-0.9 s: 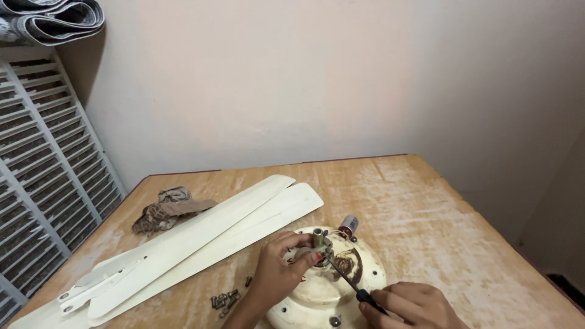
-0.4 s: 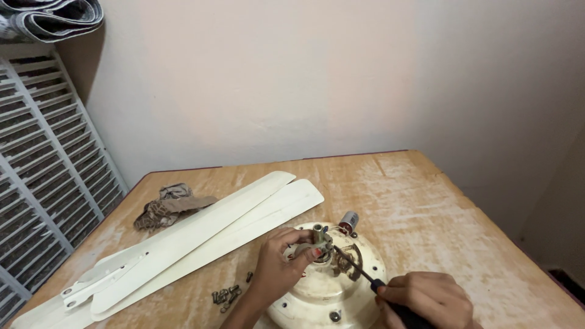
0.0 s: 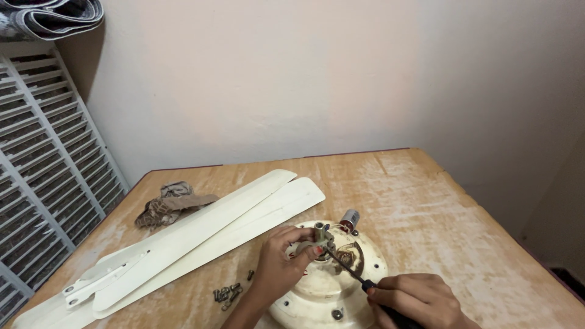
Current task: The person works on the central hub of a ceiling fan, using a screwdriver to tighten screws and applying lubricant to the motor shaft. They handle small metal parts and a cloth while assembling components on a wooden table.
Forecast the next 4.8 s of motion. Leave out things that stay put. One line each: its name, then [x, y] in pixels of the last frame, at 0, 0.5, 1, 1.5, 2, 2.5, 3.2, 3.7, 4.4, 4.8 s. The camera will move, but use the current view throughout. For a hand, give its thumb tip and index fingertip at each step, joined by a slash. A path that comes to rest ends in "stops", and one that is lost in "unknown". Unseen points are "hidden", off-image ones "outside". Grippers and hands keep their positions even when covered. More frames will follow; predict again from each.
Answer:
black-handled screwdriver: [367, 285] [365, 283] [364, 279] [373, 264] [372, 275] [371, 276] [365, 285] stops
left hand: [318, 250]/[313, 232] [319, 251]/[314, 233] [317, 250]/[311, 234] [317, 251]/[313, 236] [322, 253]/[314, 234] [320, 255]/[314, 233] [320, 254]/[313, 232] [318, 253]/[312, 218] [319, 254]/[319, 221] [320, 254]/[318, 220]
right hand: [373, 296]/[373, 291] [370, 291]/[375, 288] [372, 289]/[377, 276] [381, 275]/[390, 268] [376, 285]/[385, 281] [376, 288]/[386, 284] [373, 303]/[372, 293] [377, 304]/[367, 287] [381, 300]/[372, 287] [377, 293]/[380, 281]

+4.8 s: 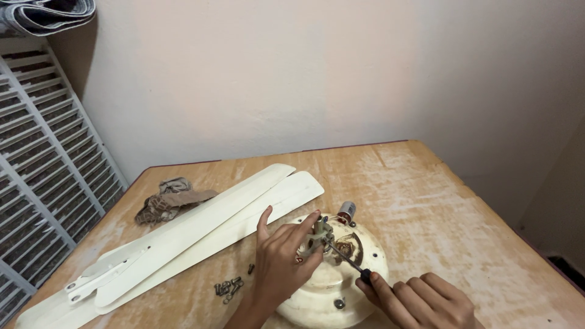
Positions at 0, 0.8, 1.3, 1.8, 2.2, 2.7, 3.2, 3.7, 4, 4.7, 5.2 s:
right hand: [377, 284]/[380, 272] [367, 276]/[375, 267] [381, 279]/[376, 267] [377, 279]/[376, 270] [375, 280]/[377, 273] [383, 284]/[370, 272] [370, 278]/[378, 270] [378, 278]/[383, 274] [376, 281]/[380, 272] [374, 283]/[379, 277] [375, 279]/[377, 277]

